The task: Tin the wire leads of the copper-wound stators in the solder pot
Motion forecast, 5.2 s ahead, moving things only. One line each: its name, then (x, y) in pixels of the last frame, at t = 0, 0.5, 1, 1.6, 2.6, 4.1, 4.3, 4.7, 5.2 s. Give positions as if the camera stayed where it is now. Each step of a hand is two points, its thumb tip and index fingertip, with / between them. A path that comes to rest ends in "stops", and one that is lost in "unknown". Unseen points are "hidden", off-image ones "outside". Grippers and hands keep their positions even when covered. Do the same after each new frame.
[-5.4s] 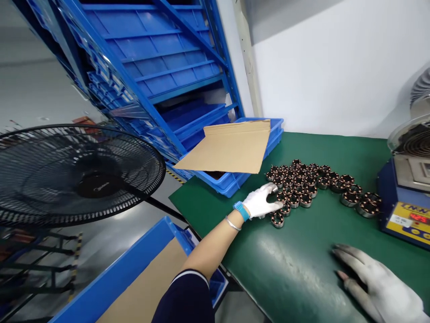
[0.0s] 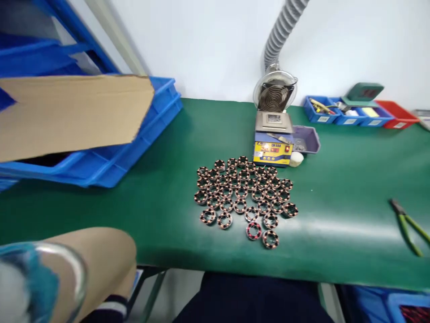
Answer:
flat metal scraper: (282, 139) (282, 139) (282, 139) (282, 139) (280, 136) (283, 120) (282, 119) stops
copper-wound stator: (290, 210) (290, 210) (290, 210) (262, 194) (248, 193) (250, 196) stops

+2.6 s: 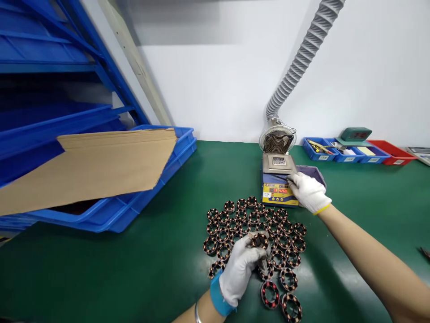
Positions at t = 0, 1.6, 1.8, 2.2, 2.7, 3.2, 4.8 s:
flat metal scraper: (285, 178) (286, 161) (285, 160) (284, 159) (284, 158) (287, 162) (278, 158)
right hand: (290, 181)/(288, 176) (293, 161)/(294, 160) unknown

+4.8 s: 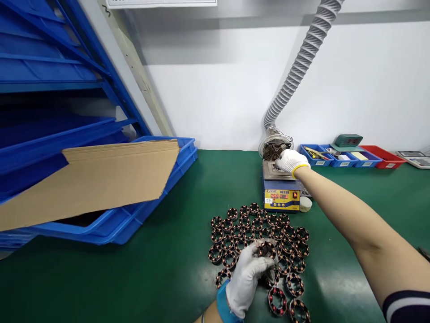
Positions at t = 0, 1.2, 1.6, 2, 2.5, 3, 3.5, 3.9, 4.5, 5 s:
flat metal scraper: (277, 165) (286, 170) (286, 172) (286, 173) (287, 173) (312, 176) (324, 187) (289, 183) (291, 186) (291, 186)
copper-wound stator: (266, 251) (268, 251) (268, 252) (268, 252) (267, 252) (267, 252) (266, 251) (265, 250) (278, 266) (280, 265)
left hand: (269, 264)/(269, 242) (271, 264)/(272, 244) (271, 263)/(272, 244) (270, 263)/(270, 245) (270, 263)/(269, 245) (269, 263)/(267, 244) (267, 262)/(265, 246) (265, 260)/(264, 244) (290, 284)/(274, 232) (279, 275)/(281, 242)
right hand: (278, 161)/(280, 160) (291, 169)/(291, 174) unknown

